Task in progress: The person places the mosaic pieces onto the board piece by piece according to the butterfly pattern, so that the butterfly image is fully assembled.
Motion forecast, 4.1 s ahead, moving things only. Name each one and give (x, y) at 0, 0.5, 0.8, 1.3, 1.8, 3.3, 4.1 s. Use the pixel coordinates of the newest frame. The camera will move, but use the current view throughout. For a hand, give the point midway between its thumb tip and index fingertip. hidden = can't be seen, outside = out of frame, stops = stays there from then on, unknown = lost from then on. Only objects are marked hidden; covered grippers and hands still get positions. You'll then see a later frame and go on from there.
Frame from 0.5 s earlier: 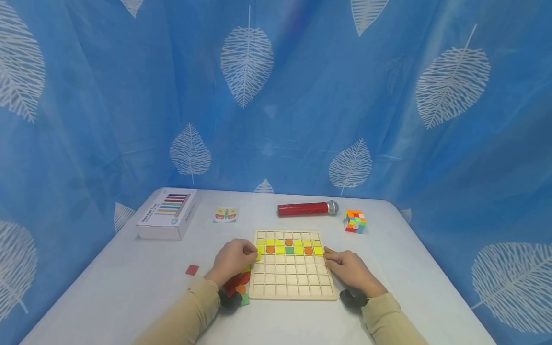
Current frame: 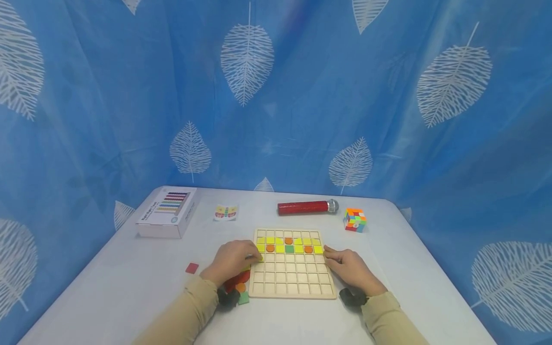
yellow square tile: (237, 251) (237, 251) (237, 251) (237, 251) (238, 252) (271, 256) (270, 257)
left hand: (261, 264) (261, 260) (258, 257) (225, 243) (237, 253) (271, 254) (257, 243)

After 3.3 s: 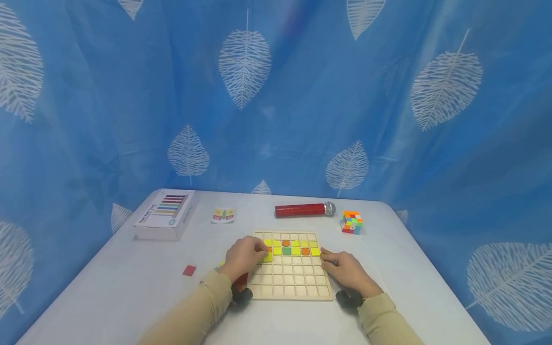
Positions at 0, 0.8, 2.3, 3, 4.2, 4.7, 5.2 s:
yellow square tile: hidden (248, 247) (262, 250) (277, 257) stops
left hand: (269, 256) (255, 245) (262, 248) (278, 255) (215, 274) (216, 275) (216, 271)

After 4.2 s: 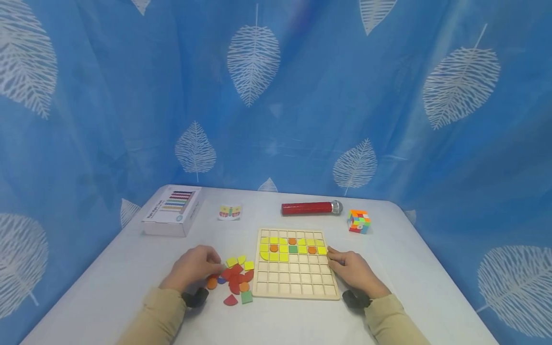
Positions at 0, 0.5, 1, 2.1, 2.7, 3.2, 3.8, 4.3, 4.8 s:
green square tile: (223, 267) (224, 267) (225, 266) (292, 254) stops
yellow square tile: (231, 262) (231, 262) (231, 262) hidden hidden hidden (234, 261) (233, 258) (262, 255)
left hand: (222, 271) (224, 273) (223, 268) (293, 251) (297, 258) (263, 247) (232, 266) (231, 258) (263, 253)

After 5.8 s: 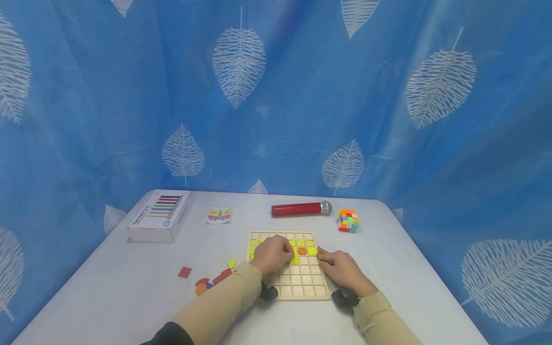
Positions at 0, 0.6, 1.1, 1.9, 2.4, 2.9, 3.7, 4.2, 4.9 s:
yellow square tile: (238, 269) (238, 269) (240, 267) (274, 251) (303, 256) stops
left hand: (293, 258) (244, 253) (243, 271) (275, 252) (304, 254) (305, 259) (245, 252) (234, 266) (298, 258)

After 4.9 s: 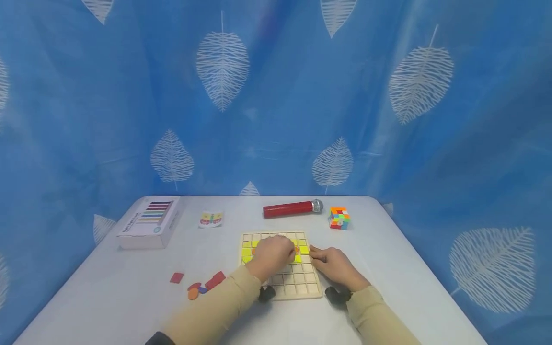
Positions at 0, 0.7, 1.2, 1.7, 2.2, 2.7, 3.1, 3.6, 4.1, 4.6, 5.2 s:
red quarter-circle tile: hidden hidden hidden (222, 286) (222, 286) (222, 286) (223, 285) (225, 284) (244, 268) stops
left hand: (289, 257) (307, 260) (305, 259) (199, 260) (187, 274) (213, 285) (224, 286) (225, 286) (242, 273) (246, 274) (243, 269)

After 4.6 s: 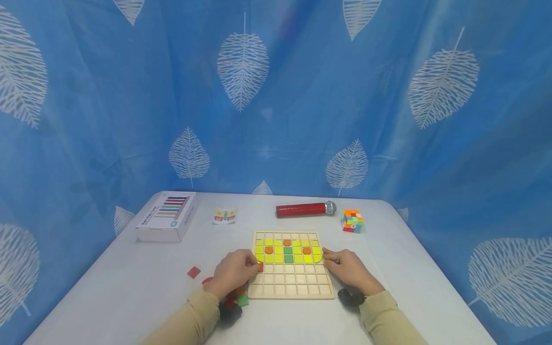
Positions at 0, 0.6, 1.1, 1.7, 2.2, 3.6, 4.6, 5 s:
red square tile: (226, 277) (226, 277) (226, 277) (225, 266) (234, 262) (268, 267) stops
left hand: (259, 272) (256, 266) (226, 262) (225, 273) (234, 264) (271, 269) (237, 271) (234, 277)

